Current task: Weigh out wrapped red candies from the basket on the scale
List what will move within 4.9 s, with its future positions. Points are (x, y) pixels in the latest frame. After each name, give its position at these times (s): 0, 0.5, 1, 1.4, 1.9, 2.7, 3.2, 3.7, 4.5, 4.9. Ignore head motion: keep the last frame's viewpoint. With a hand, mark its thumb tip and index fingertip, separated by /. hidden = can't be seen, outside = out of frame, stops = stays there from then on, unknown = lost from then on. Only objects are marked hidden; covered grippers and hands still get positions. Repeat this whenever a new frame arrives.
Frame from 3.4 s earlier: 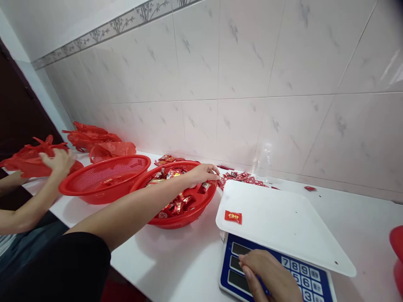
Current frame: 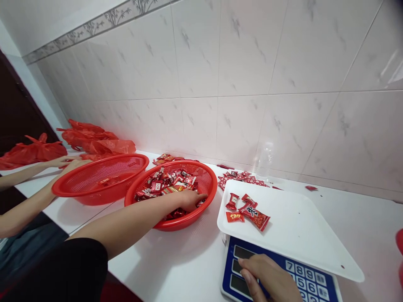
dark red snack packet: hidden hidden hidden hidden hidden (192, 185) (245, 220) stops
left hand: (198, 213)/(207, 199) (195, 205)/(203, 202) (197, 180)/(199, 177) (197, 180)/(199, 177) (195, 182)/(200, 177) (198, 169)/(197, 168) (240, 193)/(243, 186) (255, 206)/(255, 191) (267, 219)/(262, 197) (251, 203)/(256, 189)

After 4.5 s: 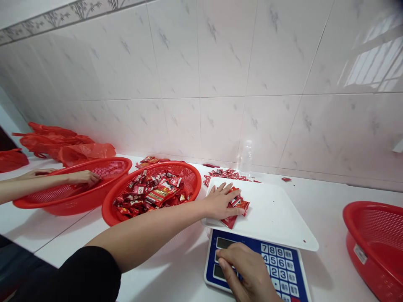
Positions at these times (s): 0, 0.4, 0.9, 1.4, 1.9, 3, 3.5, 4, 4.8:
small red candy with gold lettering: (216, 213) (216, 213) (216, 213) (216, 213) (216, 213) (216, 213) (216, 213) (216, 213) (213, 203)
handful of red wrapped candies: (239, 203) (239, 203) (240, 203) (235, 192) (219, 180) (96, 155) hidden hidden hidden
dark red snack packet: (229, 220) (229, 220) (230, 219) (230, 205) (215, 185) hidden hidden hidden hidden
left hand: (245, 212)/(242, 192) (232, 199)/(236, 185) (253, 217)/(247, 201) (247, 197)/(235, 193) (226, 162)/(224, 175) (108, 156)/(98, 156) (113, 173)/(104, 173) (189, 180)/(192, 177) (212, 204)/(222, 202)

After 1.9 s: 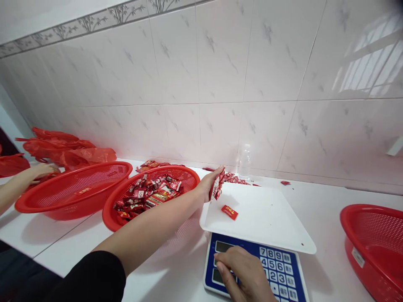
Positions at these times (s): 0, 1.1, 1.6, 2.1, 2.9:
small red candy with gold lettering: (230, 212) (230, 212) (230, 212) (230, 212) (213, 207)
handful of red wrapped candies: (218, 184) (99, 160) hidden hidden hidden
left hand: (225, 166)/(223, 178) (111, 161)/(101, 161) (114, 177)/(106, 177) (189, 184)/(192, 181) (211, 208)/(221, 205)

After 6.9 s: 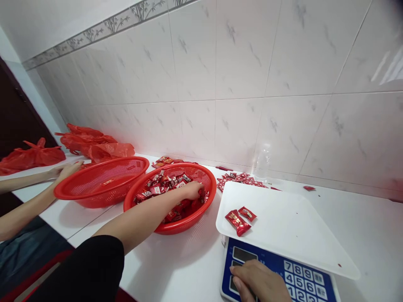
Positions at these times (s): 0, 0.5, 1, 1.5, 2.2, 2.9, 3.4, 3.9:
handful of assorted red candies: (198, 195) (209, 179) (250, 218) (250, 218) (250, 218) (250, 218) (250, 218) (235, 209)
left hand: (199, 198)/(202, 195) (216, 178)/(216, 173) (245, 226)/(250, 195) (228, 183)/(230, 175) (206, 193)/(206, 192) (243, 201)/(243, 190) (227, 220)/(228, 203) (220, 216)/(220, 198)

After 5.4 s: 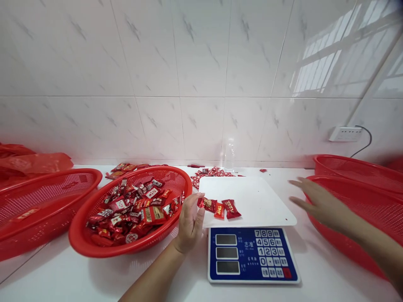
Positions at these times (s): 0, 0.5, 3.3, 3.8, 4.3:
handful of assorted red candies: (218, 208) (204, 204) hidden hidden hidden
bunch of dark red candies: hidden hidden hidden (165, 194) (198, 191)
left hand: (201, 210)/(201, 195) (201, 212)/(199, 196) (165, 234)/(176, 209) (171, 199)/(173, 197) (208, 173)/(207, 172)
right hand: (290, 198)/(289, 184) (202, 214)/(195, 199) unknown

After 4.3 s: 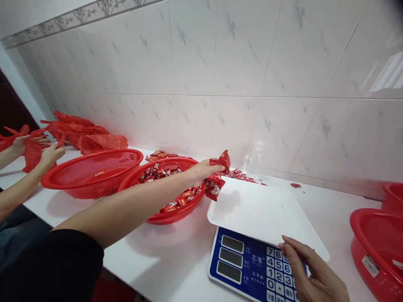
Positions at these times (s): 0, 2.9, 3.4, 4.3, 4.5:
large red snack packet: (222, 163) hidden hidden (284, 242) (284, 241)
bunch of dark red candies: (213, 185) (235, 208) stops
bunch of red and pink candies: hidden (193, 191) (198, 188) (236, 190) (237, 186)
left hand: (225, 170)/(225, 170) (206, 178)/(205, 187) (206, 186)/(206, 182) (243, 186)/(244, 178) (244, 172)/(243, 175)

